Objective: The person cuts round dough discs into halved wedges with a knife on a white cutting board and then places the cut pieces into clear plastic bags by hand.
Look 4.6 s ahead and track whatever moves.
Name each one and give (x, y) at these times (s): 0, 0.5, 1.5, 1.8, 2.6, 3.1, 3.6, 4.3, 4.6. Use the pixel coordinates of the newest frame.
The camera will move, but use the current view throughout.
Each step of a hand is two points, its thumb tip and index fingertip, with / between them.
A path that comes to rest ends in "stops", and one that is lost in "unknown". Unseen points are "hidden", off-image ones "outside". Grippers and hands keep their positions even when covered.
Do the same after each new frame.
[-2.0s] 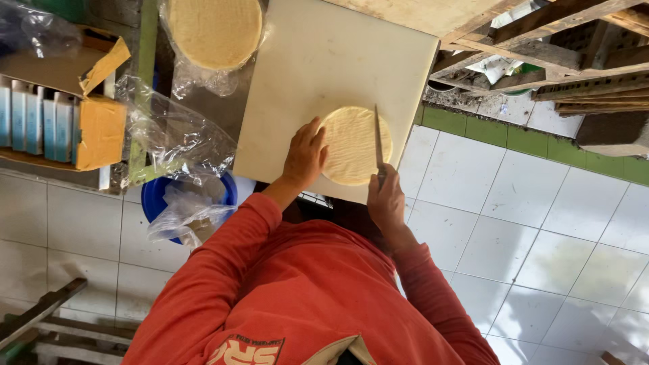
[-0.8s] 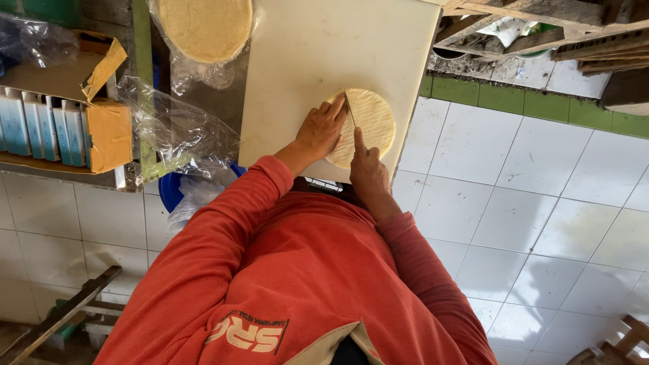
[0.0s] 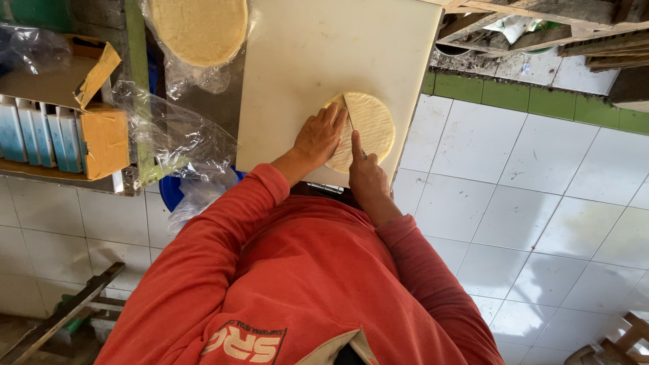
kitchen knife with dark handle: (353, 127) (349, 105) (345, 103) (345, 101) (346, 102) (357, 148) stops
left hand: (336, 140)/(342, 109) (381, 127)/(359, 98) (391, 130)/(357, 101) (391, 129)/(357, 100) (390, 128)/(357, 99) (385, 117)/(356, 96) (382, 110)/(354, 93) (339, 129)/(352, 95) (344, 148)/(364, 121)
right hand: (358, 167)/(357, 132) (357, 166)/(361, 154) (345, 166)/(353, 158) (339, 158)/(348, 139) (355, 171)/(359, 160) (359, 171)/(359, 145) (364, 178)/(361, 145) (364, 183)/(361, 151) (366, 182)/(362, 152)

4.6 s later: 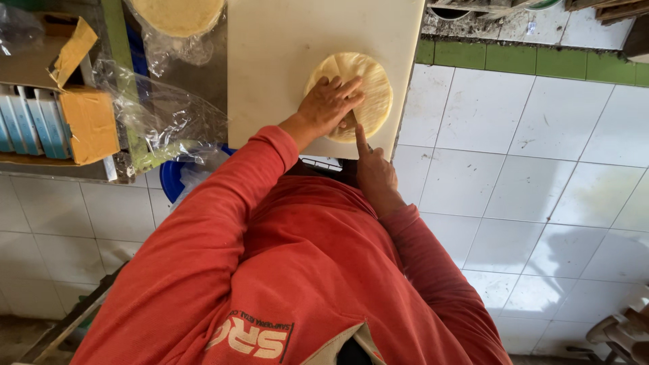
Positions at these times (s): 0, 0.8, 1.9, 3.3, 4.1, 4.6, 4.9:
kitchen knife with dark handle: (355, 119) (355, 123) (363, 137) (354, 121) (356, 129) (364, 151) (388, 188)
right hand: (366, 160)/(361, 127) (368, 168)/(362, 135) (379, 183)/(369, 151) (361, 163)/(362, 130) (364, 174)/(362, 140) (375, 200)/(374, 168) (390, 223)/(396, 194)

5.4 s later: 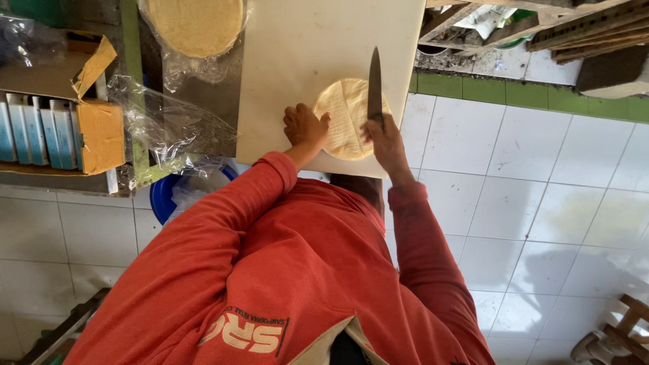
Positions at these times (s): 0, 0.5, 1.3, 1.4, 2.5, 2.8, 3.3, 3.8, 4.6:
kitchen knife with dark handle: (375, 93) (371, 81) (373, 77) (372, 78) (367, 159) (371, 173) (359, 154) (385, 50) (388, 64)
stack of pale dough sheets: (350, 119) (348, 116) (332, 113) (330, 114) (335, 118) (335, 117) (322, 123) (325, 122) (329, 138)
half-round stack of dough sheets: hidden hidden (359, 106) (358, 107) (375, 114) (375, 114) (375, 114) (375, 114) (382, 115)
left hand: (328, 117)/(304, 113) (327, 110)/(311, 111) (323, 123)/(306, 105) (323, 123)/(307, 101) (323, 122)/(305, 92) (324, 120)/(306, 91) (317, 118)/(297, 104) (322, 127)/(294, 113) (310, 135)/(289, 122)
right hand: (373, 121)/(370, 122) (370, 104)/(364, 93) (370, 102)/(365, 91) (370, 101)/(364, 91) (368, 189)/(372, 167) (376, 209)/(381, 186) (359, 175)/(365, 161) (401, 80)/(396, 59) (381, 137)/(396, 144)

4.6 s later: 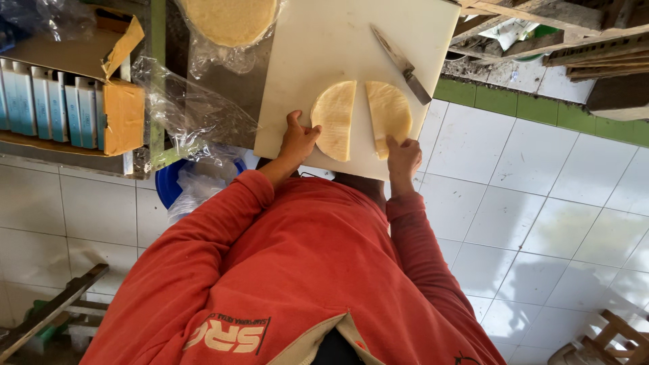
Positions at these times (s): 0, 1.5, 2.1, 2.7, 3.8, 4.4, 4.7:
stack of pale dough sheets: (334, 120) (334, 120) (334, 120) (334, 120) (321, 116) (327, 115) (332, 112)
half-round stack of dough sheets: (389, 117) (386, 127) (394, 125) (343, 130) hidden hidden hidden
left hand: (319, 128)/(298, 112) (379, 110)/(395, 98) (384, 109)/(394, 106) (336, 147)/(333, 140) (339, 150)/(328, 146) (321, 132)/(300, 120) (325, 127)/(315, 114)
right hand: (386, 138)/(399, 147) (382, 142)/(394, 137) (394, 135)/(403, 139) (351, 97)/(354, 95) (331, 88)/(331, 85) (366, 81)/(365, 74) (346, 132)/(352, 124)

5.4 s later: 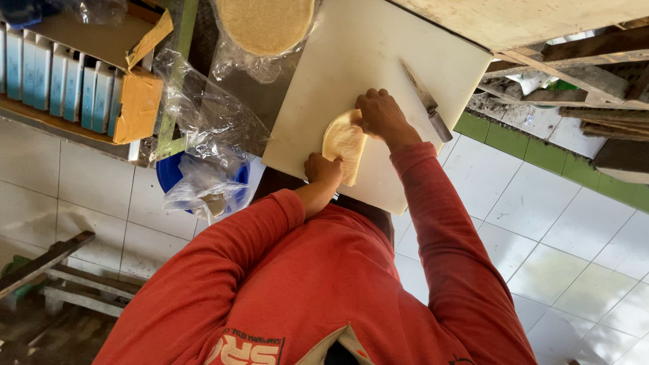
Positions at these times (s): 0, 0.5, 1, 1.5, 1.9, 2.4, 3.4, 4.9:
kitchen knife with dark handle: (427, 101) (427, 101) (427, 101) (427, 101) (427, 101) (427, 101) (427, 101) (398, 167)
stack of pale dough sheets: (345, 146) (342, 149) (343, 159) (360, 149) (369, 134) (365, 135) (376, 129) (376, 129)
left hand: (343, 157)/(325, 160) (341, 158)/(319, 156) (346, 167)/(332, 141) (339, 156)/(338, 137) (354, 135)/(349, 118) (340, 143)/(337, 120) (343, 157)/(332, 124) (382, 153)/(394, 142)
right hand: (354, 125)/(361, 108) (353, 132)/(353, 116) (354, 170)/(355, 162) (384, 156)/(385, 152) (391, 139)/(397, 137) (393, 146)/(404, 137) (423, 112)/(445, 88) (373, 172)/(388, 168)

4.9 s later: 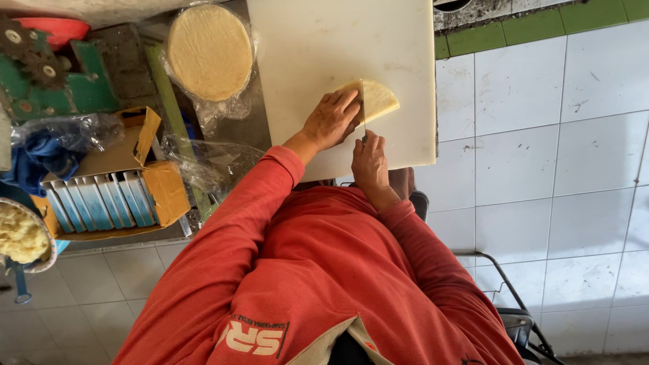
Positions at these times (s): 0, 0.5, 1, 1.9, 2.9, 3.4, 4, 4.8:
kitchen knife with dark handle: (365, 124) (366, 122) (367, 118) (370, 108) (366, 108) (352, 111) stops
left hand: (354, 122)/(356, 105) (355, 122)/(357, 106) (359, 124)/(357, 110) (346, 93)/(348, 75) (339, 126)/(340, 109) (337, 126)/(335, 109) stops
right hand: (357, 142)/(367, 131) (358, 142)/(369, 131) (357, 139)/(367, 141) (363, 139)/(373, 143) (362, 135)/(372, 138) (361, 134)/(373, 134) stops

